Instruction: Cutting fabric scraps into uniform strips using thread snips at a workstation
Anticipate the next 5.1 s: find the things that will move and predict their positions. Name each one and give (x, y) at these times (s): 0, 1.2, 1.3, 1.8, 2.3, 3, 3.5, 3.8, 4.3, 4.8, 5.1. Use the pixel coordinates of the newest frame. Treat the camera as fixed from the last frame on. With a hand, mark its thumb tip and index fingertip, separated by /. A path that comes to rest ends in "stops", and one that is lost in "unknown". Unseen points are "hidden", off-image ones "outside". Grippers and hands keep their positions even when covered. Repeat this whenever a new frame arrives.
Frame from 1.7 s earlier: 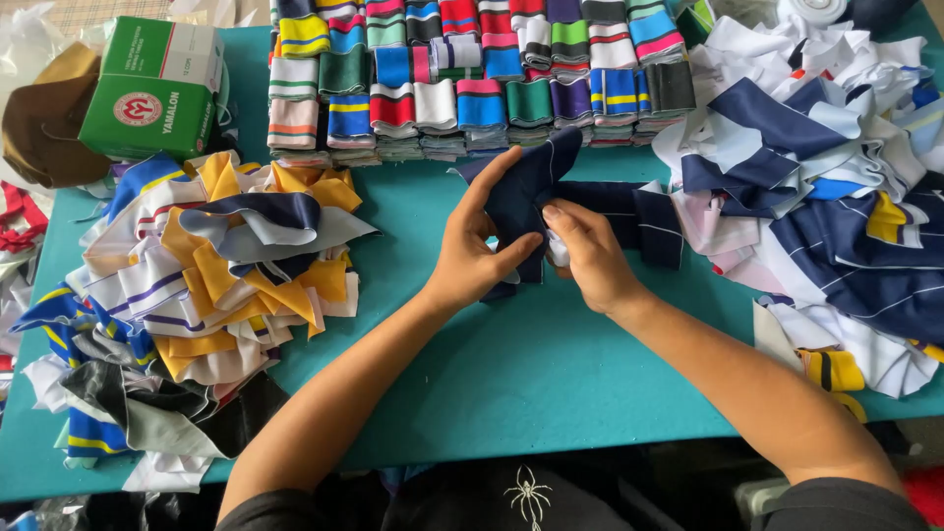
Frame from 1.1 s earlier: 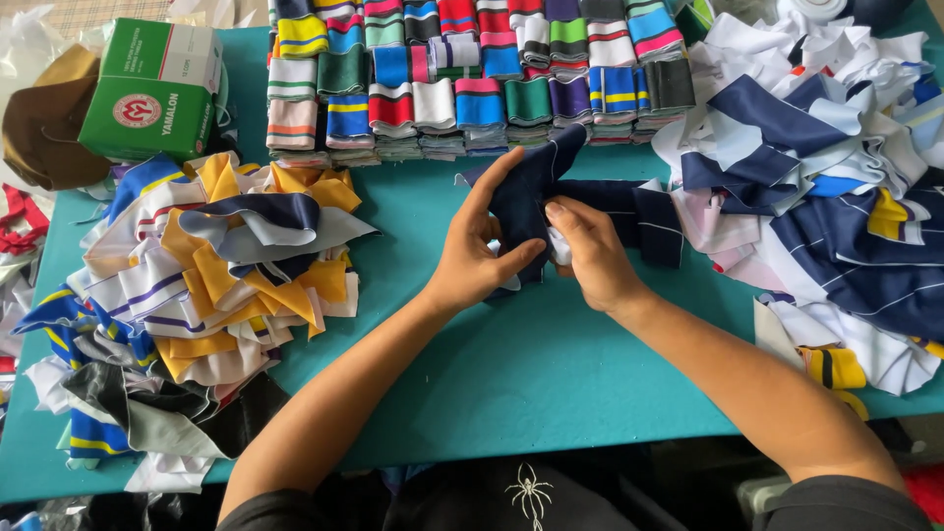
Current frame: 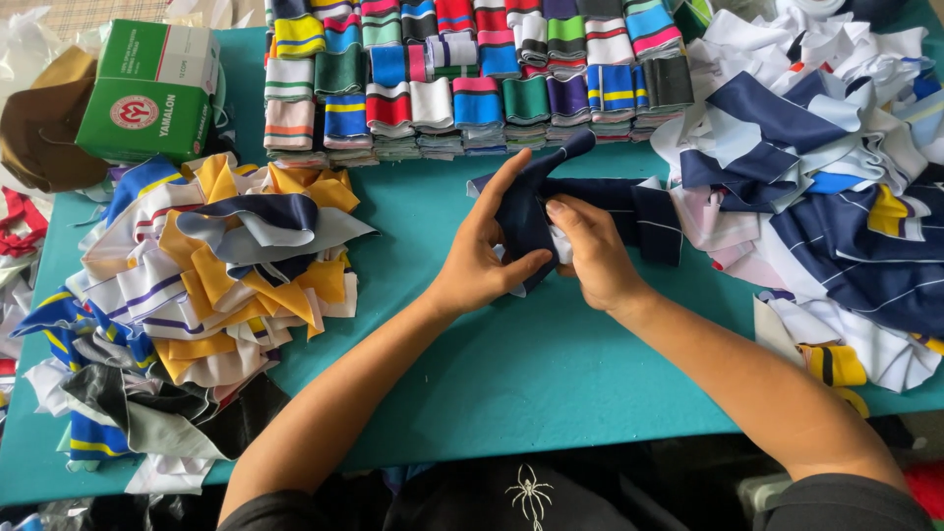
thread snips with white-wrapped handle: (559, 239) (562, 225) (581, 202) (672, 163) (574, 205) (551, 214) (548, 219) (548, 229) (556, 227) (545, 235) (546, 233)
plain navy fabric scrap: (528, 207) (519, 200) (505, 199) (562, 165) (507, 219) (512, 218) (490, 211) (491, 202) (490, 181) (482, 179) (494, 180)
left hand: (549, 248)/(522, 148) (538, 243)/(488, 132) (529, 228)/(469, 118) (466, 181)/(465, 147) (485, 198)/(494, 166) (505, 206)/(495, 144) (480, 197)/(460, 141) (492, 202)/(472, 142) (499, 197)/(469, 119) (496, 197)/(461, 113) (512, 205)/(481, 119)
right hand: (548, 202)/(546, 230) (555, 196)/(542, 219) (557, 194)/(550, 200) (649, 181)/(662, 163) (558, 212)/(563, 206) (543, 176)/(526, 214) (537, 184)/(535, 223) (532, 207)/(528, 230) (542, 199)/(540, 231) (529, 204)/(522, 248) (538, 198)/(528, 241)

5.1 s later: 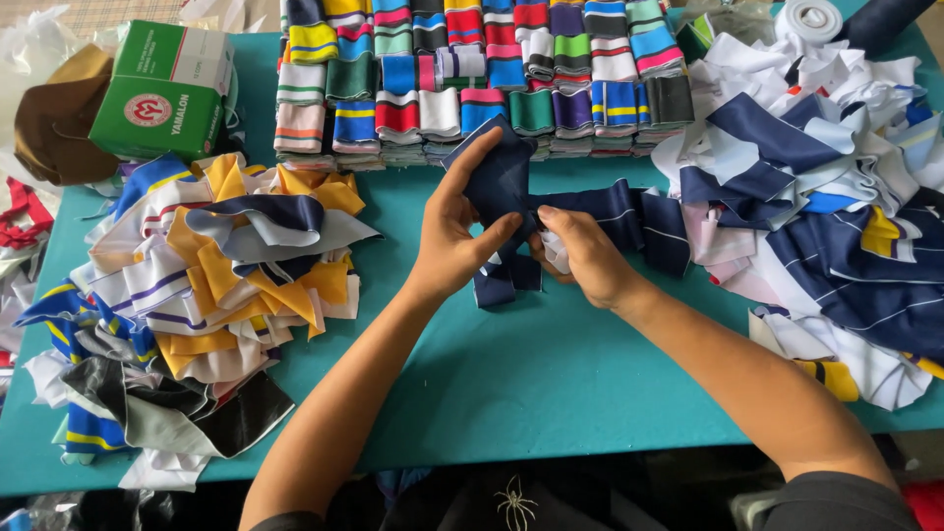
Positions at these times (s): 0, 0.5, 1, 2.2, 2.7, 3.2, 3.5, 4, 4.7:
thread snips with white-wrapped handle: (549, 242) (549, 241) (550, 242) (554, 242) (556, 241) (559, 240) (560, 239) (563, 238) (567, 235)
plain navy fabric scrap: (500, 189) (501, 189) (505, 192) (514, 203) (521, 208) (526, 212) (527, 212) (532, 218) (539, 224)
left hand: (518, 213)/(490, 129) (520, 217)/(492, 129) (525, 221)/(499, 132) (537, 230)/(511, 137) (543, 237)/(522, 141) (549, 245)/(530, 146) (550, 244)/(527, 141) (552, 251)/(532, 145) (559, 262)/(536, 145)
right hand: (542, 208)/(531, 250) (543, 208)/(533, 248) (545, 210)/(539, 252) (546, 205)/(548, 249) (550, 204)/(545, 241) (552, 204)/(542, 237) (548, 200)/(538, 238) (547, 206)/(519, 217) (555, 202)/(528, 205)

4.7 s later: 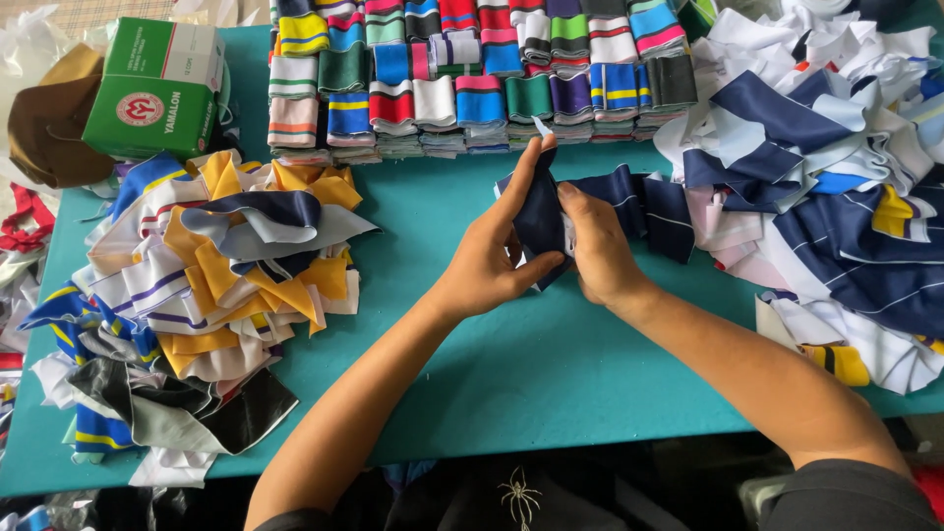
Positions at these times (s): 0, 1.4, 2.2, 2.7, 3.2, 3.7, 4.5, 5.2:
thread snips with white-wrapped handle: (568, 224) (569, 206) (575, 248) (630, 185) (601, 163) (554, 217) (805, 95) (595, 209)
plain navy fabric scrap: (538, 214) (535, 218) (493, 240) (574, 221) (534, 186) (513, 229) (781, 123) (764, 129)
navy fabric strip with white pinstripes and pale backing: (622, 202) (622, 202) (622, 202) (622, 202) (622, 202) (622, 202) (622, 202) (529, 235)
left hand: (559, 252)/(532, 133) (553, 249)/(525, 135) (415, 170)/(412, 139) (498, 219)/(507, 183) (521, 222)/(519, 209) (525, 233)/(520, 230) (523, 236)/(522, 216) (466, 180)/(470, 167)
right hand: (554, 191)/(527, 194) (571, 175)/(549, 198) (548, 296)/(566, 278) (580, 216)/(588, 216) (557, 174)/(582, 192) (524, 241)/(521, 209) (755, 133)/(814, 72) (572, 221)/(571, 226)

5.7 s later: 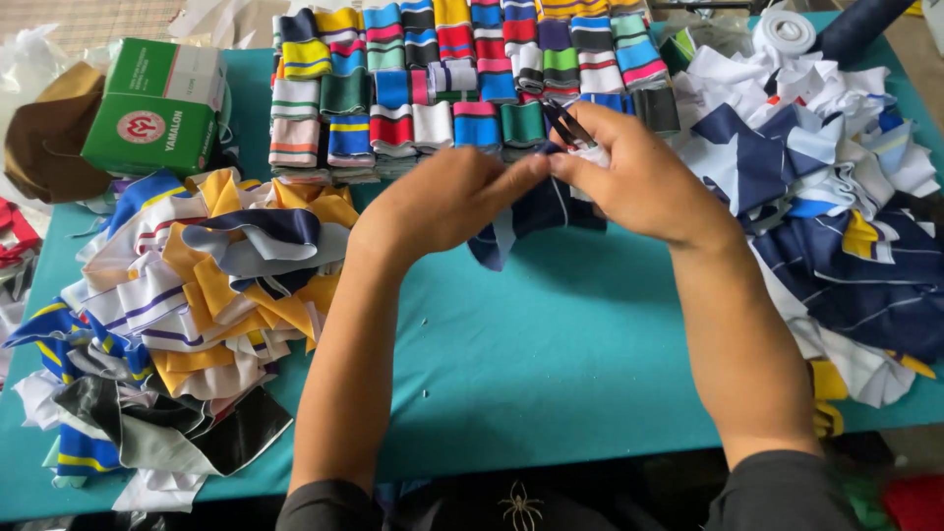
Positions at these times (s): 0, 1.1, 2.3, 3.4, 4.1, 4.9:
thread snips with white-wrapped handle: (583, 146) (609, 162) (682, 96) (607, 173) (601, 187) (598, 176)
navy fabric strip with white pinstripes and pale backing: (538, 207) (519, 194) (564, 170) (527, 240) (527, 243) (524, 231)
left hand: (538, 162)/(484, 224) (507, 138)/(495, 174) (547, 244)/(531, 242) (522, 214)/(537, 197) (545, 200)/(560, 181) (542, 160)/(551, 156)
right hand: (547, 156)/(547, 150) (557, 191)/(543, 140) (640, 89)/(651, 84) (560, 210)/(563, 189) (554, 212)/(549, 203) (556, 191)/(546, 188)

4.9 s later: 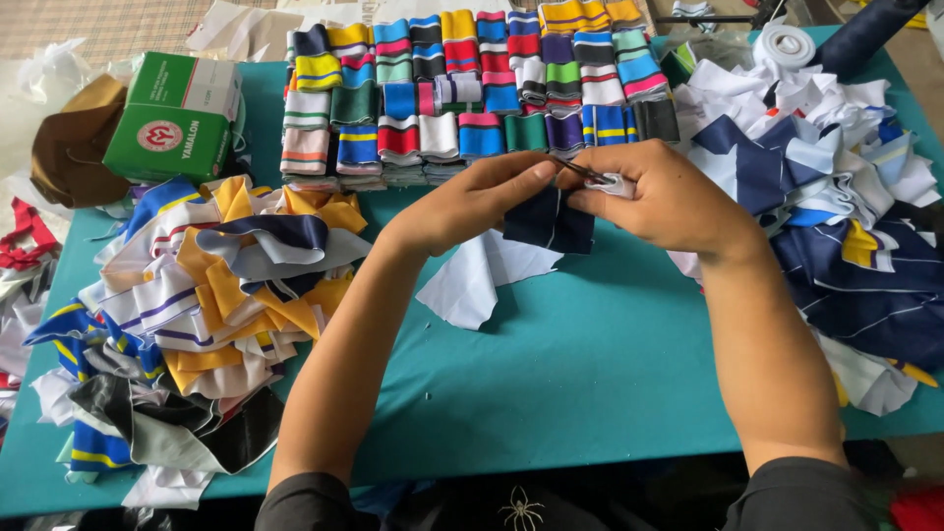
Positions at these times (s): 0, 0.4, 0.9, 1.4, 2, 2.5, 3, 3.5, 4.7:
thread snips with white-wrapped handle: (605, 181) (603, 175) (627, 174) (664, 119) (622, 143) (556, 231) (560, 231) (559, 230) (568, 222)
navy fabric strip with white pinstripes and pale backing: (534, 229) (526, 214) (546, 186) (573, 153) (556, 179) (518, 261) stops
left hand: (551, 165)/(560, 162) (528, 173)/(551, 137) (531, 137)/(539, 72) (578, 261)/(558, 253) (545, 283)/(523, 186) (509, 218)/(515, 238) (529, 242)/(526, 247) (528, 243)/(526, 245) (522, 237)/(523, 239)
right hand: (564, 195)/(554, 192) (560, 192)/(555, 159) (584, 206)/(592, 174) (617, 118)/(649, 112) (580, 157)/(612, 161) (524, 248)/(530, 236) (530, 246)/(537, 240) (528, 245)/(544, 246) (535, 233)/(538, 222)

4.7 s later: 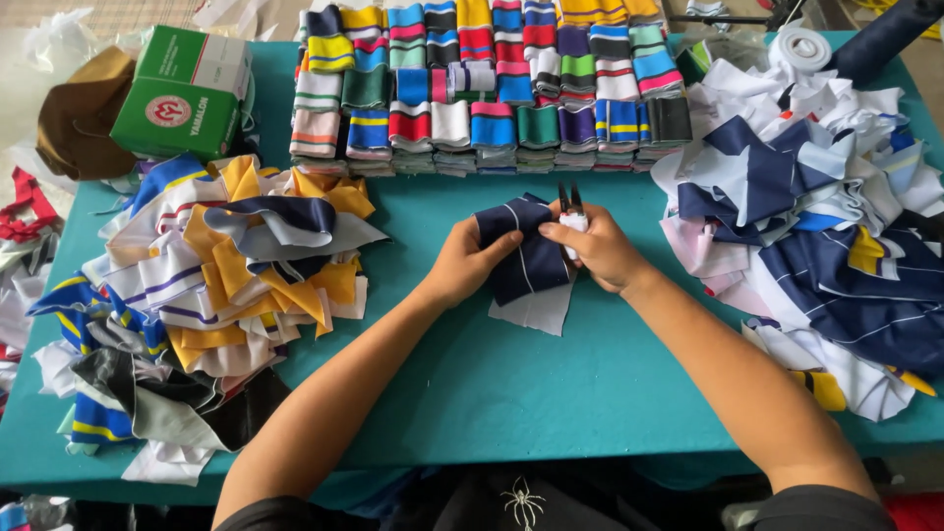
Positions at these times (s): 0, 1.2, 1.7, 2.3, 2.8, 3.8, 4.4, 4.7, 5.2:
thread snips with white-wrapped handle: (572, 220) (588, 271) (608, 232) (571, 235) (565, 228) (573, 220) (573, 220) (558, 234) (537, 260)
navy fabric strip with white pinstripes and pale backing: (525, 254) (508, 249) (531, 235) (528, 258) (515, 252) (511, 249) (511, 249) (511, 239) (507, 240)
left hand: (527, 233)/(528, 235) (526, 285)/(499, 210) (497, 225)/(494, 205) (530, 248)/(518, 255) (515, 221)/(488, 177) (489, 210)/(514, 196) (523, 236)/(525, 207) (496, 209)/(492, 175) (504, 221)/(494, 171)
right hand: (539, 229)/(543, 218) (560, 304)/(561, 307) (583, 256)/(569, 242) (535, 258)/(531, 244) (531, 243)/(541, 243) (541, 219)/(539, 210) (540, 221)/(542, 213) (552, 201)/(537, 207) (534, 235)/(516, 252)

